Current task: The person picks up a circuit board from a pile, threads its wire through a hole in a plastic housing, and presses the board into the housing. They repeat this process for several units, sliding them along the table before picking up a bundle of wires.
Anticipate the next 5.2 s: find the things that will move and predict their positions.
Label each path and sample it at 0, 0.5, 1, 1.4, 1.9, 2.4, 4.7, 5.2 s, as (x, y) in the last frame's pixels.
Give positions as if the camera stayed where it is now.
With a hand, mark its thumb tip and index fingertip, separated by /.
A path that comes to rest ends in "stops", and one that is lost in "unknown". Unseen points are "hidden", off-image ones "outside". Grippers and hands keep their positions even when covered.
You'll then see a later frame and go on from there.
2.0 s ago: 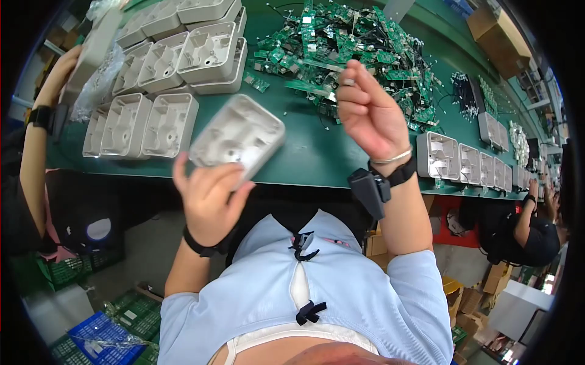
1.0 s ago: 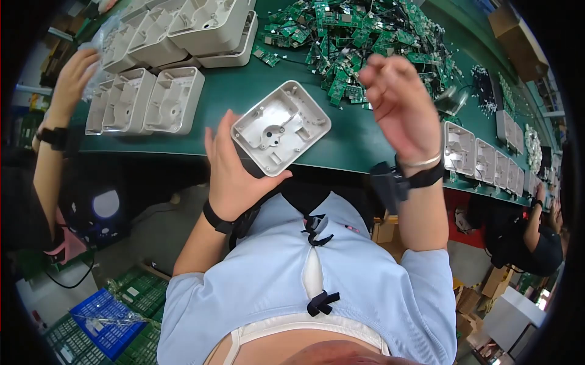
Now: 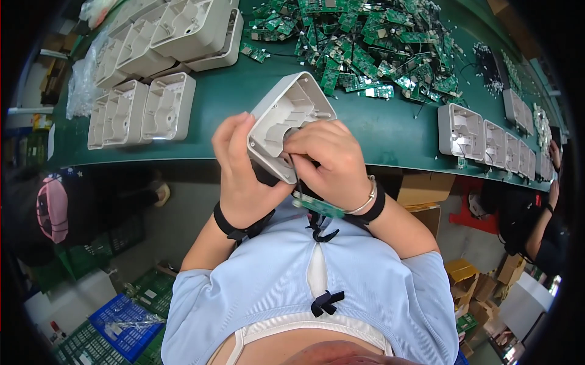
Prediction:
white plastic housing: (289, 126) (282, 122) (276, 117) (277, 117) (320, 133) (418, 132) (458, 137) (458, 137)
white plastic housing: (168, 107) (168, 107) (168, 107) (168, 107) (168, 107) (168, 107) (207, 123) (278, 114)
white plastic housing: (462, 131) (462, 131) (462, 131) (462, 131) (462, 131) (472, 136) (490, 143) (490, 143)
white plastic housing: (495, 144) (495, 144) (495, 144) (495, 144) (495, 144) (501, 148) (507, 155) (507, 155)
white plastic housing: (512, 153) (512, 153) (512, 153) (512, 153) (512, 153) (520, 159) (519, 164) (519, 164)
green circuit board with wire: (319, 206) (301, 168) (294, 160) (289, 166) (319, 187) (405, 168) (457, 168) (457, 168)
left hand: (287, 168)/(251, 112) (281, 164)/(236, 105) (280, 163)/(233, 101) (281, 162)/(237, 101) (306, 181)/(273, 98) (307, 174)/(315, 114) (205, 171)/(195, 170) (267, 163)/(266, 155)
right hand: (293, 152)/(289, 146) (304, 155)/(297, 139) (294, 172)/(296, 147) (291, 158)/(291, 147) (321, 181)/(321, 175) (403, 163)/(409, 160) (320, 74)/(321, 61) (398, 133)/(409, 113)

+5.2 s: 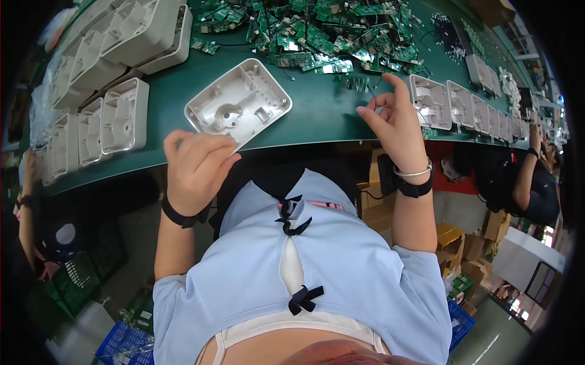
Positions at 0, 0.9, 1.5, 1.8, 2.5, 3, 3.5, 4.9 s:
green circuit board with wire: (356, 84) (362, 96) (333, 73) (333, 73) (307, 86) (313, 87) (295, 97) (267, 147)
left hand: (233, 158)/(230, 149) (243, 157)/(190, 97) (242, 152)/(197, 87) (250, 153)/(204, 82) (253, 154)/(211, 84) (251, 152)/(205, 85) (246, 153)/(201, 86) (249, 157)/(198, 91)
right hand: (364, 108)/(372, 88) (342, 137)/(335, 122) (354, 77)/(342, 74) (284, 106)/(287, 101) (259, 125)/(257, 120) (274, 124)/(267, 112) (315, 92)/(315, 83) (275, 156)/(274, 147)

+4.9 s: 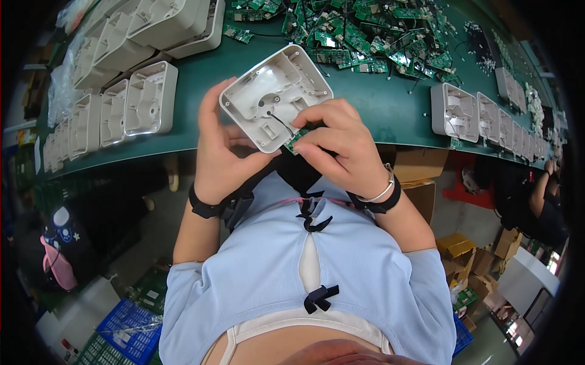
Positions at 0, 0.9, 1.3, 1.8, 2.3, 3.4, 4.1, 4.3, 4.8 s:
white plastic housing: (276, 98) (397, 106) (405, 105) (414, 107) stops
white plastic housing: (150, 99) (150, 99) (150, 99) (150, 99) (161, 100) (252, 91) (253, 96) (251, 98) (246, 103)
green circuit board with wire: (296, 141) (386, 147) (392, 143) (410, 143) stops
left hand: (276, 149)/(228, 79) (360, 141)/(356, 64) (319, 158)/(335, 104) (170, 140)/(147, 126) (177, 134)/(165, 128) (251, 145)/(249, 135) (252, 143)/(207, 94) (255, 145)/(196, 92) (250, 151)/(190, 95)
right hand: (304, 151)/(303, 142) (392, 147)/(395, 140) (398, 142)/(399, 138) (414, 135)/(412, 126) (461, 149)/(461, 121) unknown

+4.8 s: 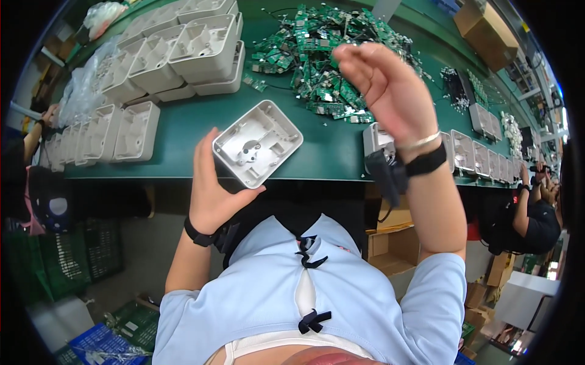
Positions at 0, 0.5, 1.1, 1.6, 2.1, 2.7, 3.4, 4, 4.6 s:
white plastic housing: (384, 146) (384, 146) (384, 146) (384, 146) (384, 146) (384, 146) (384, 146) (384, 146) (400, 151)
white plastic housing: (258, 143) (255, 142) (258, 143) (257, 144) (258, 143) (256, 140) (256, 141) (278, 148) (332, 153)
green circuit board with wire: hidden (313, 125) (306, 140) (311, 123) (278, 156) (271, 168) (267, 181) (286, 189) (322, 191)
left hand: (256, 186)/(212, 128) (257, 185)/(216, 126) (260, 186)/(223, 130) (255, 187)/(221, 128) (258, 187)/(223, 127) (256, 186)/(218, 120) (255, 184)/(218, 123) (180, 161)/(149, 134) (101, 156)/(91, 151)
right hand: (364, 49)/(356, 44) (264, 153)/(265, 147) (261, 162)/(259, 156) (276, 149)/(275, 144) (264, 167)/(267, 163) (287, 169)/(275, 164) (274, 174)/(273, 163) (298, 185)/(284, 178) (336, 192)/(330, 182)

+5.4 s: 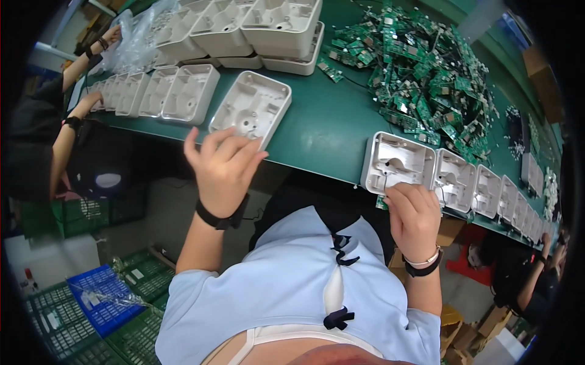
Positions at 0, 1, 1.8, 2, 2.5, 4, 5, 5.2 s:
white plastic housing: (486, 192) (486, 192) (486, 192) (492, 195) (495, 193) (504, 203) (509, 204) (509, 204)
white plastic housing: (454, 181) (454, 181) (454, 181) (460, 185) (466, 185) (479, 193) (488, 196) (488, 196)
white plastic housing: (399, 165) (398, 166) (400, 170) (411, 169) (422, 172) (438, 176) (453, 180) (453, 180)
white plastic housing: (250, 110) (264, 111) stops
white plastic housing: (190, 93) (196, 91) (222, 102) (229, 101) (241, 107) stops
white plastic housing: (159, 91) (159, 91) (185, 100) (193, 100) (192, 105) stops
white plastic housing: (507, 201) (507, 201) (507, 201) (514, 204) (518, 205) (517, 206) (525, 213) (525, 213)
white plastic housing: (520, 212) (520, 212) (520, 212) (526, 218) (531, 221) stops
white plastic housing: (529, 221) (529, 221) (529, 221) (537, 230) (542, 234) (532, 225) (550, 229) (550, 229)
green circuit board with wire: (471, 216) (471, 216) (471, 216) (476, 218) (481, 218) (502, 226) stops
green circuit board with wire: hidden (439, 213) (439, 213) (445, 214) (451, 212) (465, 218) (476, 220) (476, 220)
green circuit board with wire: (382, 202) (381, 203) (383, 207) (392, 204) (407, 206) (431, 208) (445, 210) (445, 210)
left hand: (262, 154)/(257, 144) (206, 97)/(180, 87) (237, 120)/(207, 102) (238, 121)/(215, 103) (329, 191)/(336, 145) (388, 189)/(411, 134) (286, 142)/(283, 105) (281, 145)/(274, 112)
right hand: (391, 201)/(392, 193) (389, 201)/(391, 192) (389, 207)/(386, 199) (398, 204)/(396, 196) (409, 210)/(409, 200) (522, 222)/(529, 226) unknown

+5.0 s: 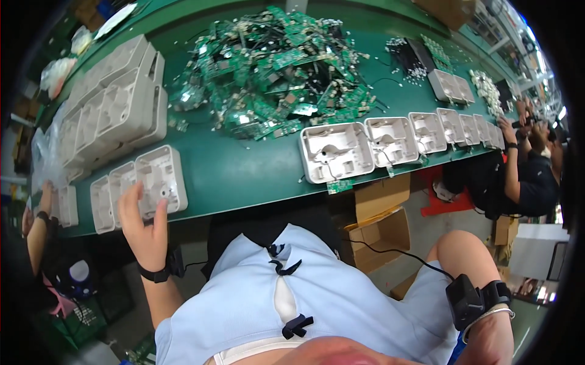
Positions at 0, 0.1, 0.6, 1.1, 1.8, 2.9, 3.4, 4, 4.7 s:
white plastic housing: (161, 180) (161, 180) (159, 184) (210, 175) (222, 174) (214, 173) (213, 175) stops
green circuit board with wire: hidden hidden hidden hidden (348, 103) (240, 139) (230, 141) (229, 144) (232, 148)
left hand: (167, 207)/(147, 182) (166, 210)/(146, 190) (187, 203)/(172, 203) (220, 211)/(211, 206) (223, 213)/(186, 174) (223, 210)/(176, 165) (225, 209)/(176, 168) stops

